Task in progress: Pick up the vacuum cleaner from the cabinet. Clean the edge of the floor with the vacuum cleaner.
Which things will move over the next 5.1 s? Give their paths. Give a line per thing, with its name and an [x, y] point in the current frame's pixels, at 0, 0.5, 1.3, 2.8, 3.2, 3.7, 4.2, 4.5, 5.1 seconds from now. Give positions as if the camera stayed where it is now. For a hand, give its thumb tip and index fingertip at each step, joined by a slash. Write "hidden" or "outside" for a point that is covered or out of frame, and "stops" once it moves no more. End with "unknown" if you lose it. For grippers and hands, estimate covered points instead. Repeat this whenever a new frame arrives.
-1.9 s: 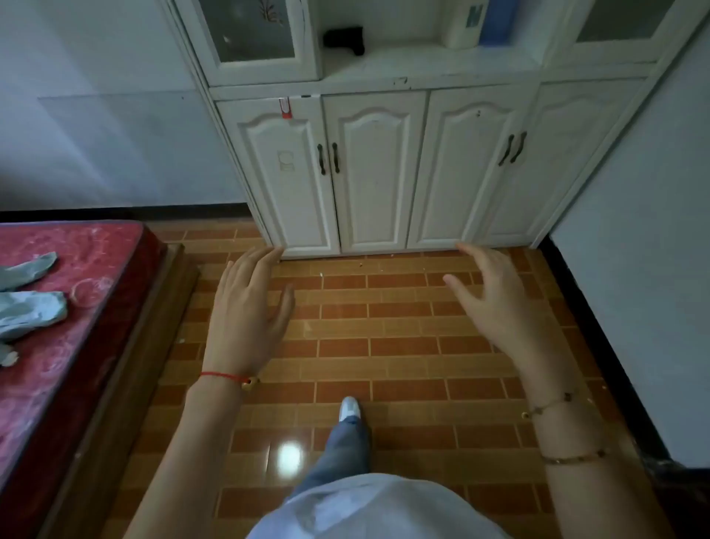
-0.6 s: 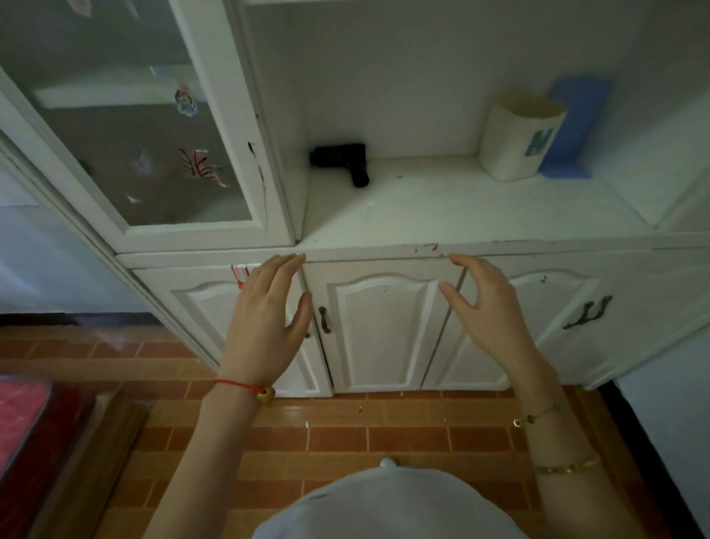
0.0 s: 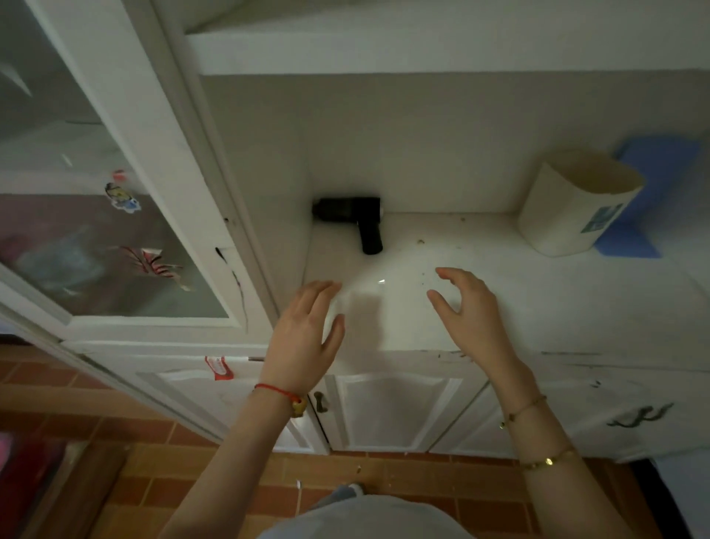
black handheld vacuum cleaner: [356, 212] [356, 212] [363, 211] [674, 443] outside outside outside outside outside
left hand: [339, 315]/[336, 286] [343, 309]/[340, 295] [340, 310]/[341, 291] [518, 379]/[524, 375] outside outside outside outside outside
right hand: [430, 293]/[436, 272] [375, 227]/[387, 227] [362, 215]/[371, 227] [635, 451]/[640, 455] outside outside outside outside outside

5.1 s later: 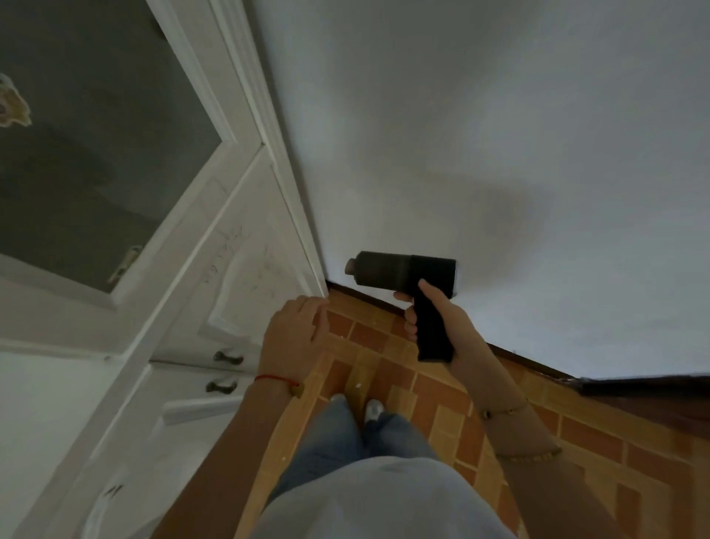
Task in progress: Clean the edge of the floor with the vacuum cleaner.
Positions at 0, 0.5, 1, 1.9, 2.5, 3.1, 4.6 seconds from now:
black handheld vacuum cleaner: [417, 277] [379, 303] [356, 327] [346, 332] [332, 310] [324, 311] [353, 323]
left hand: [326, 311]/[324, 309] [314, 321]/[314, 325] [318, 345]/[319, 340] [323, 352]/[321, 341] stops
right hand: [413, 286]/[396, 301] [373, 312]/[380, 309] [352, 332]/[356, 329] [344, 337]/[348, 337] [330, 314]/[335, 312] [321, 315]/[325, 317] [351, 328]/[356, 317]

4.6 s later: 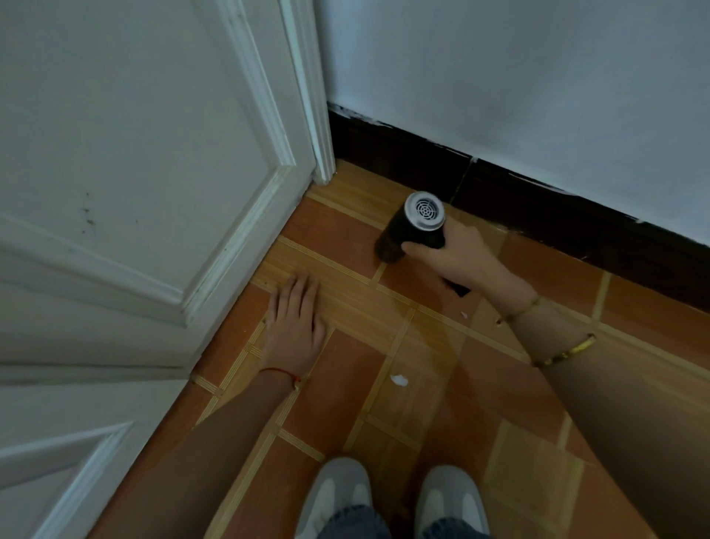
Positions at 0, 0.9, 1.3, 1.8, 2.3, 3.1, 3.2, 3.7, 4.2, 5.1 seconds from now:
black handheld vacuum cleaner: [410, 229] [418, 340] [403, 290] [395, 235] [409, 196] [418, 183] [416, 182] [496, 211] [504, 227] [413, 174]
left hand: [318, 313]/[313, 283] [318, 313]/[312, 282] [317, 313]/[311, 283] [315, 312]/[311, 285] [315, 311]/[312, 284] [316, 313]/[312, 284] [315, 313]/[312, 285] [336, 298]/[320, 281] [374, 296]/[367, 266] [374, 295]/[367, 263]
right hand: [403, 242]/[419, 216] [421, 358]/[417, 331] [396, 308]/[405, 278] [382, 248]/[400, 226] [391, 205]/[421, 188] [398, 189]/[429, 175] [398, 189]/[428, 172] [477, 219]/[508, 203] [488, 236]/[509, 224] [399, 177]/[427, 163]

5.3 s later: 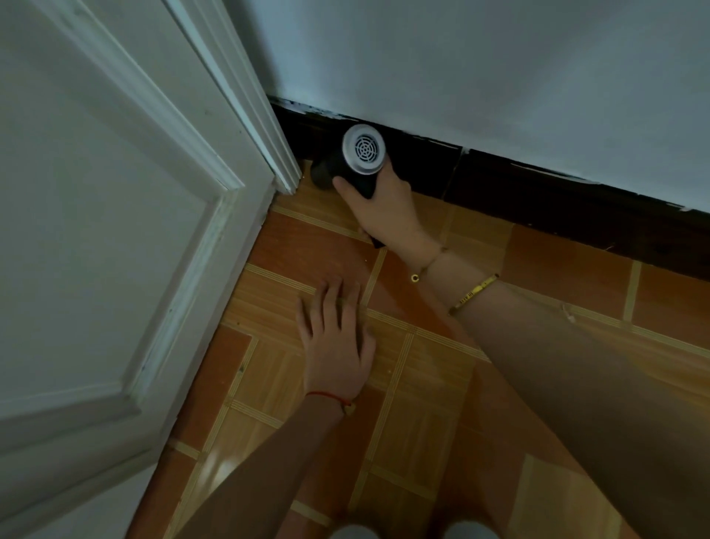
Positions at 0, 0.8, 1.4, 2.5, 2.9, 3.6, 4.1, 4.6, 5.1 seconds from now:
black handheld vacuum cleaner: [351, 162] [540, 235] [530, 307] [649, 267] [613, 250] [655, 314] [642, 290] [667, 279] outside
left hand: [364, 323]/[351, 285] [364, 326]/[353, 290] [365, 328]/[354, 292] [435, 333]/[428, 296] [436, 333]/[427, 295] [435, 333]/[427, 297] [473, 345]/[472, 311] [505, 363]/[510, 327] [505, 362]/[512, 328]
right hand: [337, 172]/[370, 146] [518, 249]/[546, 223] [520, 328]/[537, 309] [622, 273]/[649, 258] [587, 256]/[614, 243] [641, 331]/[666, 318] [620, 300]/[649, 289] [642, 286]/[689, 272] [692, 297]/outside

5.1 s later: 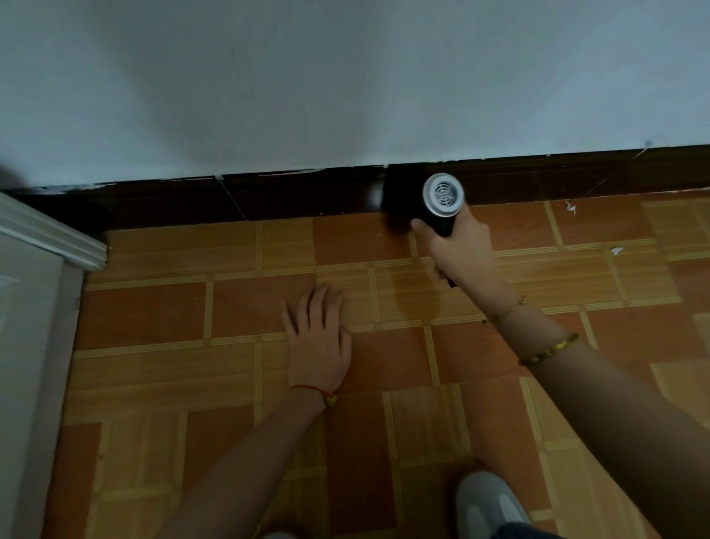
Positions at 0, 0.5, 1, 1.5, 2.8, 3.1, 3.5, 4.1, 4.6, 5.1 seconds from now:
black handheld vacuum cleaner: [428, 208] [452, 203] [466, 208] [471, 212] [493, 211] [506, 212] [516, 209] [482, 210] [488, 212] [429, 217]
left hand: [340, 325]/[338, 296] [344, 323]/[338, 295] [348, 318]/[338, 299] [389, 310]/[379, 280] stops
right hand: [411, 219]/[439, 199] [433, 215]/[456, 198] [449, 219]/[476, 198] [456, 224]/[478, 199] [479, 224]/[500, 203] [491, 225]/[512, 202] [498, 218]/[522, 199] [472, 223]/[491, 203] [479, 225]/[497, 204] [422, 235]/[439, 204]

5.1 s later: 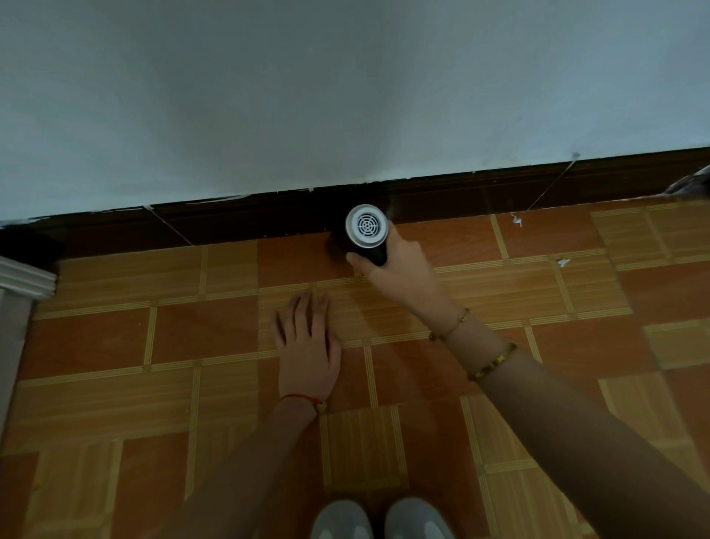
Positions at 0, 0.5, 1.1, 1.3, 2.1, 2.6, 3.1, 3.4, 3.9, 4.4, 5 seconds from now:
black handheld vacuum cleaner: [357, 237] [393, 225] [398, 220] [403, 237] [492, 228] [563, 209] [576, 206] [577, 209] [611, 221] [623, 232] [581, 210]
left hand: [331, 331]/[323, 298] [330, 331]/[322, 299] [329, 331]/[321, 300] [330, 330]/[321, 300] [418, 300]/[411, 276] [419, 300]/[413, 275] [425, 296]/[408, 278] [420, 299]/[407, 278] [472, 305]/[452, 277] stops
right hand: [347, 255]/[370, 223] [377, 239]/[399, 218] [382, 234]/[407, 213] [390, 253]/[414, 226] [481, 242]/[500, 217] [548, 218]/[572, 197] [563, 218]/[577, 200] [570, 223]/[580, 209] [600, 237]/[613, 212] [611, 249]/[620, 234] [561, 220]/[583, 200]

